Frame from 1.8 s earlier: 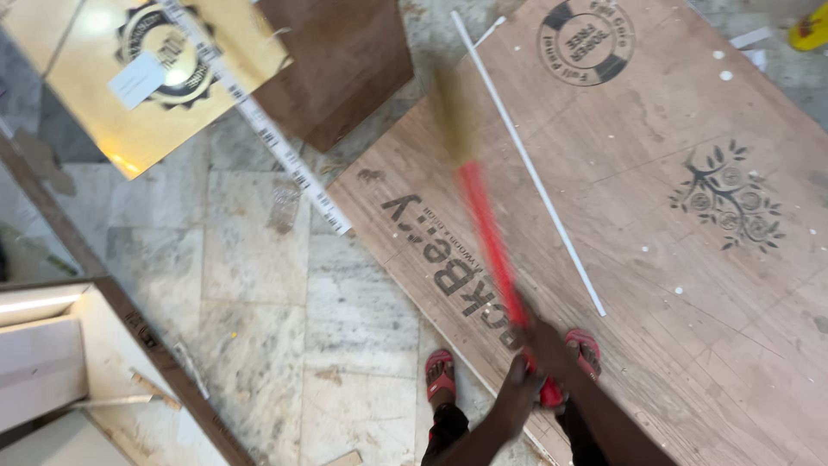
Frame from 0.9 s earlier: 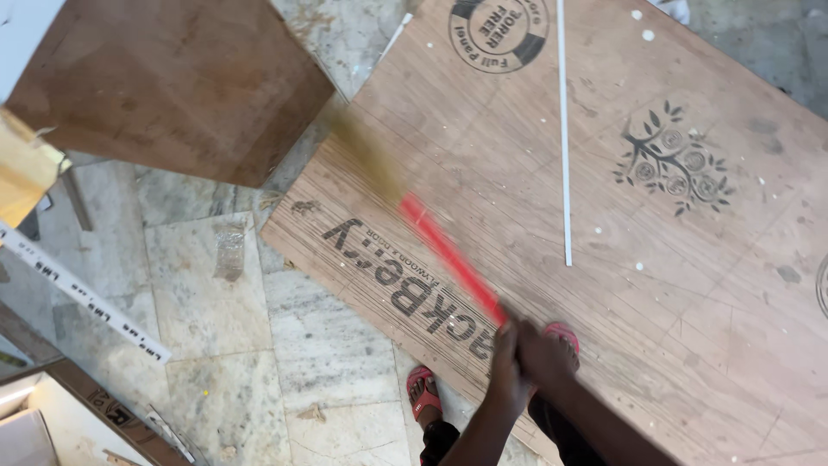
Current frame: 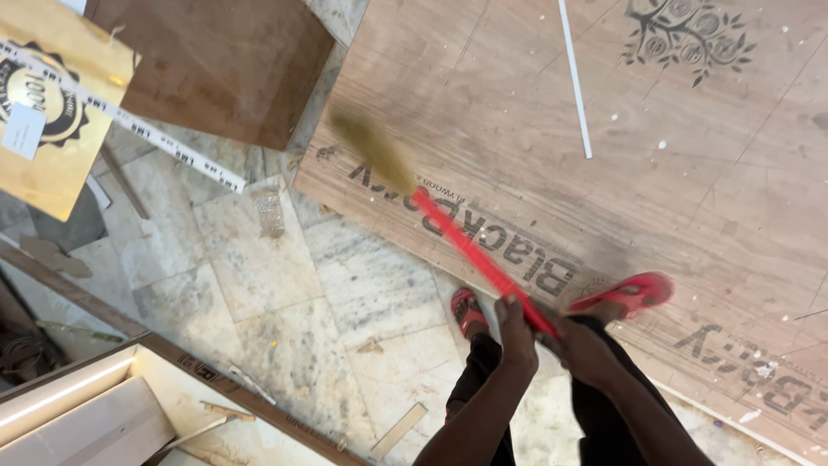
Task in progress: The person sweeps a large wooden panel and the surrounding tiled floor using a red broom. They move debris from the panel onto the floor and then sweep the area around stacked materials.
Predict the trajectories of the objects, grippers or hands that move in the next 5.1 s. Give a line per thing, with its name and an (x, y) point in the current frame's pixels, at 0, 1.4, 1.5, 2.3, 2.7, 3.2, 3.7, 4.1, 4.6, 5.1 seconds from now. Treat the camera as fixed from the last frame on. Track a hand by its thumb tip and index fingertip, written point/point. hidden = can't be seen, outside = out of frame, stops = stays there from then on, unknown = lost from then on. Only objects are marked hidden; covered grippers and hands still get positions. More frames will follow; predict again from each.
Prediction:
red-handled grass broom: (442, 223) (653, 205) (633, 195) (796, 276) (566, 367) (752, 382) (675, 448) outside outside outside
left hand: (510, 297)/(518, 297) (632, 294)/(623, 306) (627, 299)/(618, 308) (773, 349)/(750, 360) (663, 410)/(662, 400) (756, 459)/(748, 463) outside outside outside outside
right hand: (541, 338)/(540, 298) (621, 335)/(643, 306) (619, 349)/(640, 316) (769, 400)/(771, 366) (695, 447)/(672, 413) outside/(765, 462) outside outside outside outside

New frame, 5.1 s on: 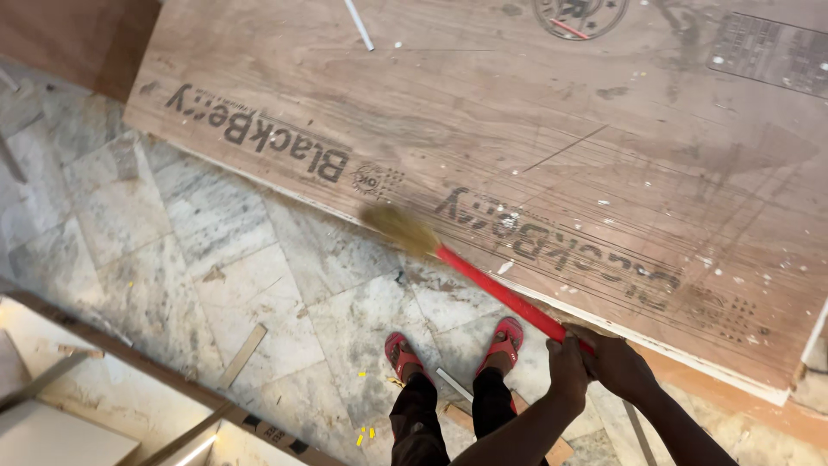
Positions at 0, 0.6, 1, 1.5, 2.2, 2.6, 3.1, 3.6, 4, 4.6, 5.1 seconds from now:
red-handled grass broom: (476, 277) (741, 197) (551, 339) (517, 79) (484, 47) (573, 230) (592, 93) (590, 293) (670, 90) (661, 289) (802, 50)
left hand: (571, 331)/(575, 334) (669, 333)/(653, 323) (457, 346)/(454, 340) (429, 149)/(420, 142) (429, 65)/(416, 66) (450, 206)/(460, 199) (537, 139)/(518, 139) (513, 248)/(516, 242) (588, 102)/(575, 101) (577, 235)/(584, 232) (686, 116)/(673, 116)
right hand: (582, 351)/(571, 328) (622, 345)/(626, 345) (431, 308)/(428, 305) (393, 138)/(395, 142) (394, 53)/(389, 58) (414, 189)/(435, 184) (510, 140)/(502, 139) (494, 226)/(499, 222) (584, 81)/(578, 85) (570, 218)/(566, 210) (663, 114)/(657, 119)

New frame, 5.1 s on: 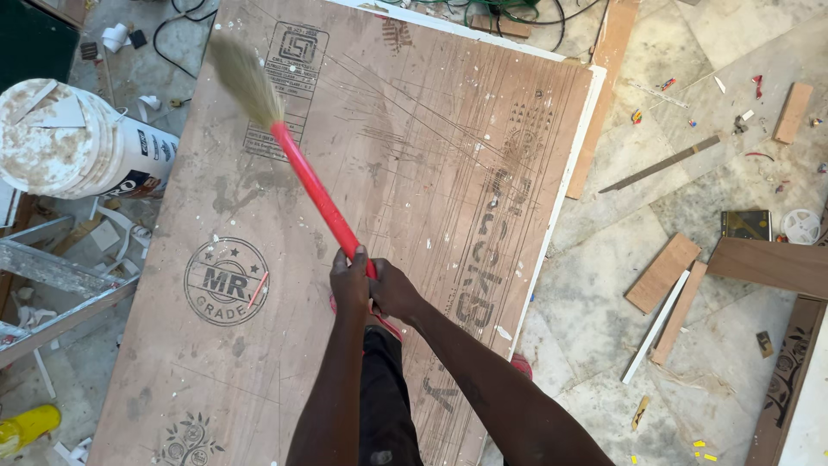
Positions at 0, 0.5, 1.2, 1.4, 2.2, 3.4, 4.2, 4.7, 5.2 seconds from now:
red-handled grass broom: (301, 168) (487, 214) (512, 132) (519, 181) (440, 99) (483, 44) outside (192, 7) (232, 93)
left hand: (362, 249)/(359, 249) (460, 287)/(457, 263) (490, 250)/(480, 212) (492, 252)/(488, 222) (413, 202)/(413, 170) (430, 133)/(441, 117) (184, 25)/(171, 28) (250, 59)/(245, 66) (337, 36)/(342, 48)
right hand: (365, 282)/(366, 278) (443, 292)/(437, 298) (469, 262)/(476, 251) (471, 255)/(473, 253) (401, 215)/(406, 214) (429, 144)/(414, 146) (200, 53)/(202, 61) (249, 79)/(258, 83) (347, 36)/(353, 31)

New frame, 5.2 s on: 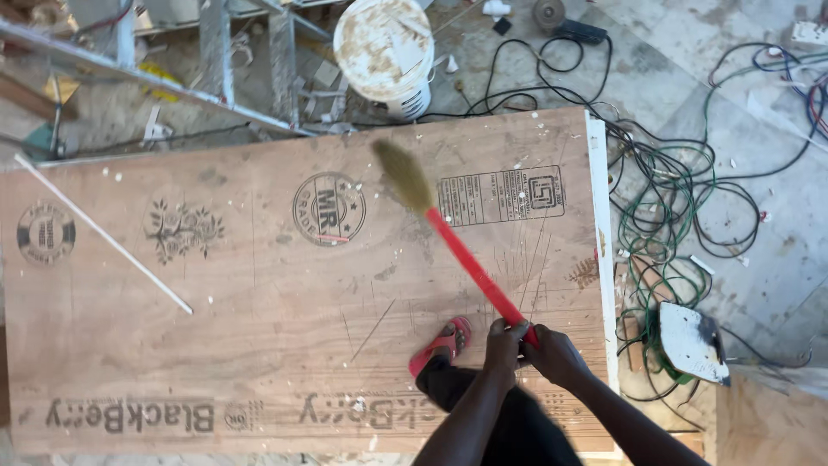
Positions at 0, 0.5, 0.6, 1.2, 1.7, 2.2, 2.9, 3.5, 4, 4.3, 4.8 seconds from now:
red-handled grass broom: (455, 246) (475, 334) (490, 291) (535, 222) (625, 127) (627, 225) (587, 103) (429, 157) (415, 182) (400, 198) (338, 288)
left hand: (523, 323)/(519, 319) (538, 331)/(543, 337) (561, 299)/(565, 306) (638, 256)/(640, 262) (684, 159)/(685, 168) (729, 227)/(738, 235) (691, 192)/(678, 193) (358, 263)/(357, 270) (335, 242)/(335, 250) (349, 238)/(343, 242) (395, 276)/(402, 265)
right hand: (523, 340)/(530, 337) (551, 345)/(539, 333) (574, 316)/(564, 307) (664, 271)/(647, 246) (704, 174)/(694, 160) (757, 230)/(732, 217) (685, 214)/(696, 204) (490, 229)/(499, 224) (476, 230)/(483, 222) (463, 225)/(468, 213) (444, 273)/(416, 255)

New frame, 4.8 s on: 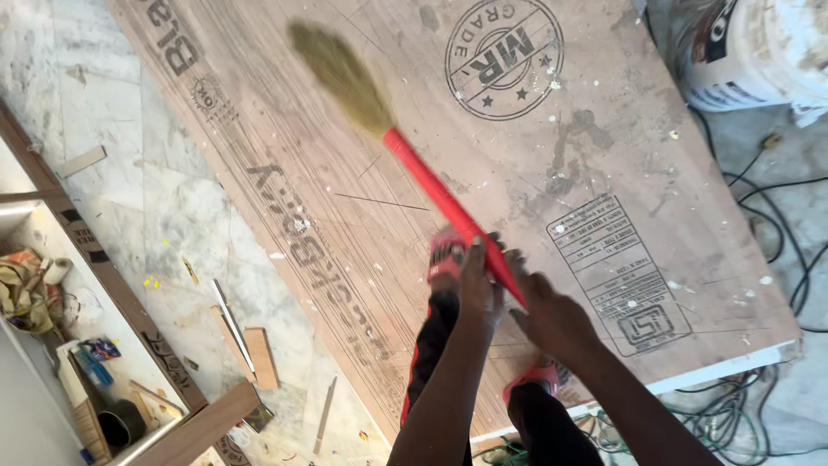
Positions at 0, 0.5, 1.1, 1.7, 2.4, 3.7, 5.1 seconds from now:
red-handled grass broom: (419, 172) (493, 200) (481, 216) (711, 242) (476, 322) (595, 367) (701, 280)
left hand: (475, 244)/(493, 242) (553, 267)/(540, 267) (547, 330)/(540, 325) (719, 336)/(689, 329) (537, 379)/(529, 376) (642, 451)/(630, 447) (589, 340)/(575, 313)
right hand: (515, 316)/(519, 262) (555, 325)/(559, 288) (557, 398)/(564, 351) (700, 390)/(716, 361) (569, 454)/(568, 412) outside (547, 371)/(555, 371)

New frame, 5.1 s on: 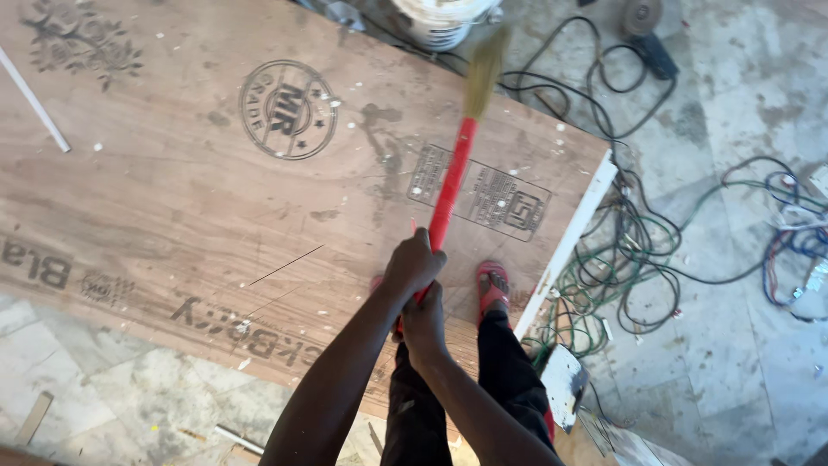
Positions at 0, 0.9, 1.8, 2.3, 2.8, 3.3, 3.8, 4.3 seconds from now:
red-handled grass broom: (455, 171) (190, 218) (360, 88) (205, 281) (270, 52) (172, 242) (349, 105) (206, 181)
left hand: (437, 253)/(423, 243) (290, 246)/(293, 255) (426, 153)/(411, 164) (272, 252)/(286, 253) (334, 116)/(329, 127) (261, 237)/(276, 242) (392, 166)/(381, 170) (293, 207)/(301, 214)
right hand: (404, 291)/(411, 288) (318, 291)/(312, 253) (430, 201)/(439, 188) (277, 246)/(266, 239) (321, 150)/(328, 134) (271, 246)/(250, 222) (364, 197)/(377, 194) (314, 241)/(310, 206)

